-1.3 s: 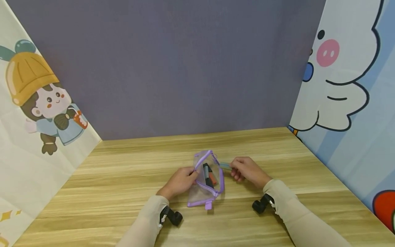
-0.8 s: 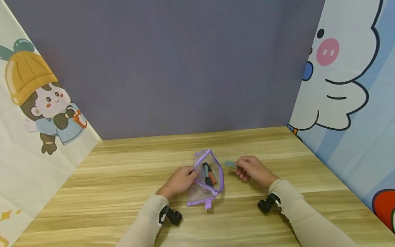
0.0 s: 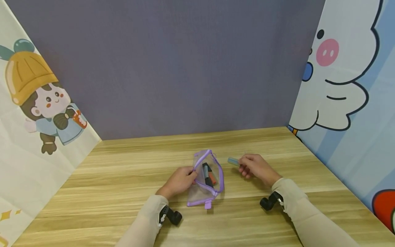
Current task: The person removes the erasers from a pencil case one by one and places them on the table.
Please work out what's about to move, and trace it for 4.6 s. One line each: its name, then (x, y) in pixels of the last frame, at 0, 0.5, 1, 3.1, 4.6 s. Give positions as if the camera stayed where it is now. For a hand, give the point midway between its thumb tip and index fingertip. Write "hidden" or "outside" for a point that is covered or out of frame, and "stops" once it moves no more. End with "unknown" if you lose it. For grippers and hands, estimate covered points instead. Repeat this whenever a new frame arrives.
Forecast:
green eraser: (234, 161) (236, 160) (237, 159) (248, 159) (251, 163)
right hand: (241, 164) (244, 164) (245, 162) (254, 160) (258, 160)

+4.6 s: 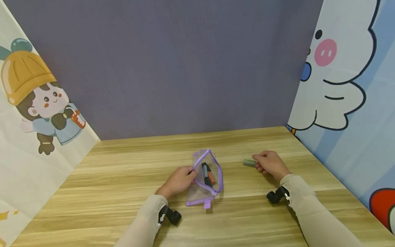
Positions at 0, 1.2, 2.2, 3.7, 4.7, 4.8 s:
right hand: (256, 159) (255, 158) (250, 159) (233, 161) (224, 166) (223, 167)

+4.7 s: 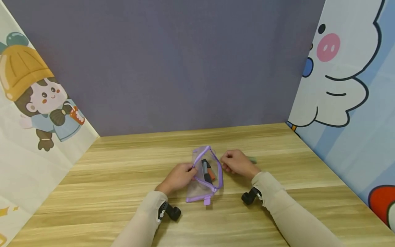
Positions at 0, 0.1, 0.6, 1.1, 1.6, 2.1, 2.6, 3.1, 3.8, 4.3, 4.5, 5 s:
right hand: (224, 162) (223, 163) (219, 166) (215, 167) (211, 166) (208, 166) (207, 166) (207, 166) (211, 165) stops

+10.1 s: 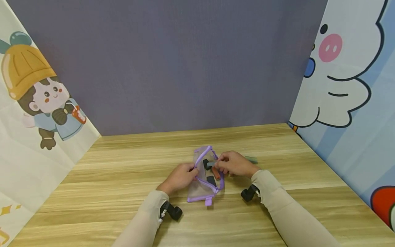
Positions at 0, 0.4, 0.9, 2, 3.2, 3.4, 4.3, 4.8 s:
blue-gray eraser: (212, 164) (213, 163) (215, 162) (216, 162) (222, 160) (224, 159) (230, 158) (234, 159)
right hand: (218, 167) (219, 166) (221, 165) (223, 165) (229, 163) (231, 162) (236, 160) (241, 161)

